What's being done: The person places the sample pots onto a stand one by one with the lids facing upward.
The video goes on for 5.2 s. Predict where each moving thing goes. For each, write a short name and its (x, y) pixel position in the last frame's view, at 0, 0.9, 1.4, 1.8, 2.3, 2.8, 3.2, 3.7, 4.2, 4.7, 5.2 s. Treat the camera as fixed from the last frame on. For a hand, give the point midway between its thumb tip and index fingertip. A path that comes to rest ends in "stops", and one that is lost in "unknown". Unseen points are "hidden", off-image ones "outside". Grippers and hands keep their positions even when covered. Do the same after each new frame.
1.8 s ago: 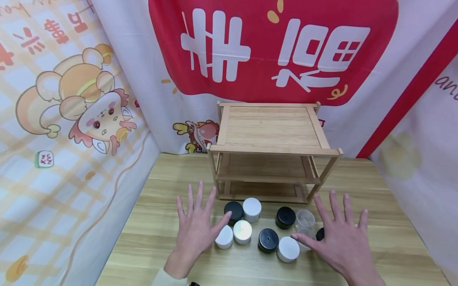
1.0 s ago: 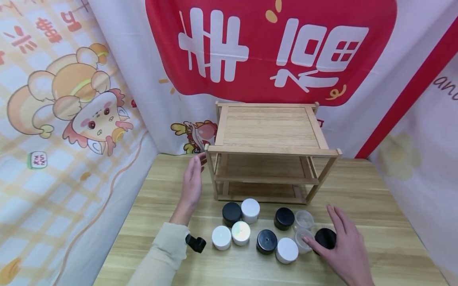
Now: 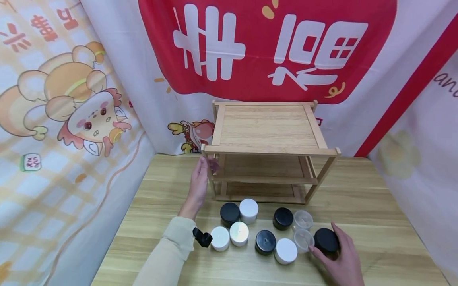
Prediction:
black sample pot: (326, 241) (325, 241) (325, 242) (325, 241) (325, 240) (326, 226) (319, 210) (318, 206) (322, 198) (319, 196) (293, 156)
left hand: (206, 157) (212, 164) (213, 166) (215, 167) (214, 167) (211, 170) stops
right hand: (317, 235) (318, 239) (319, 242) (319, 243) (320, 240) (321, 227) (314, 210) (312, 204) (315, 195) (312, 193) (291, 152)

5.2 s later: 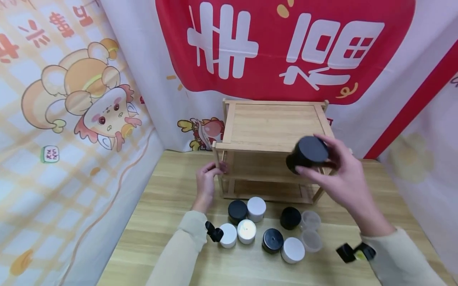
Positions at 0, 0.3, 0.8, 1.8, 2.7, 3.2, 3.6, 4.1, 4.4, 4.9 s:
black sample pot: (308, 154) (286, 125) (264, 116) (251, 106) (247, 101) stops
right hand: (302, 151) (280, 120) (263, 114) (250, 105) (247, 103) stops

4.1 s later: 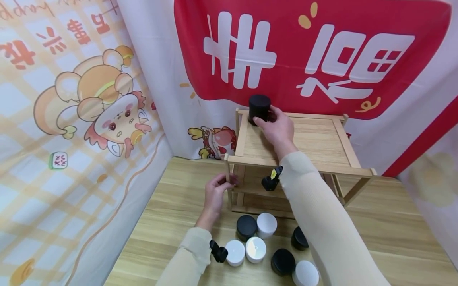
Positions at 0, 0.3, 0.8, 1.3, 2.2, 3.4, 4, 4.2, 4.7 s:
right hand: (260, 112) (261, 111) (262, 110) (267, 115) (317, 161) (341, 245) (336, 247) (335, 248) (331, 250)

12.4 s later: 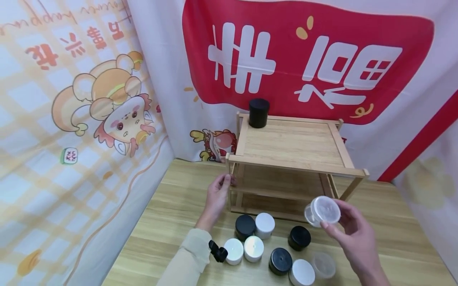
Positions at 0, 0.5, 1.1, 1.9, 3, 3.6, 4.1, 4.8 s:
clear plastic sample pot: (323, 211) (310, 184) (285, 146) (266, 131) (259, 127) stops
right hand: (322, 210) (308, 181) (284, 140) (265, 126) (258, 126) stops

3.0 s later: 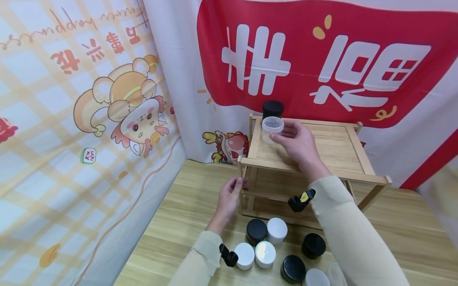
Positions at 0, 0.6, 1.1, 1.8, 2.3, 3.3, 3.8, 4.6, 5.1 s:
clear plastic sample pot: (336, 275) (336, 275) (336, 275) (336, 275) (336, 275) (336, 275) (336, 275) (336, 275) (340, 285)
right hand: (272, 128) (271, 129) (270, 130) (270, 130) (271, 129) (347, 216) (347, 258) (335, 269) (330, 270)

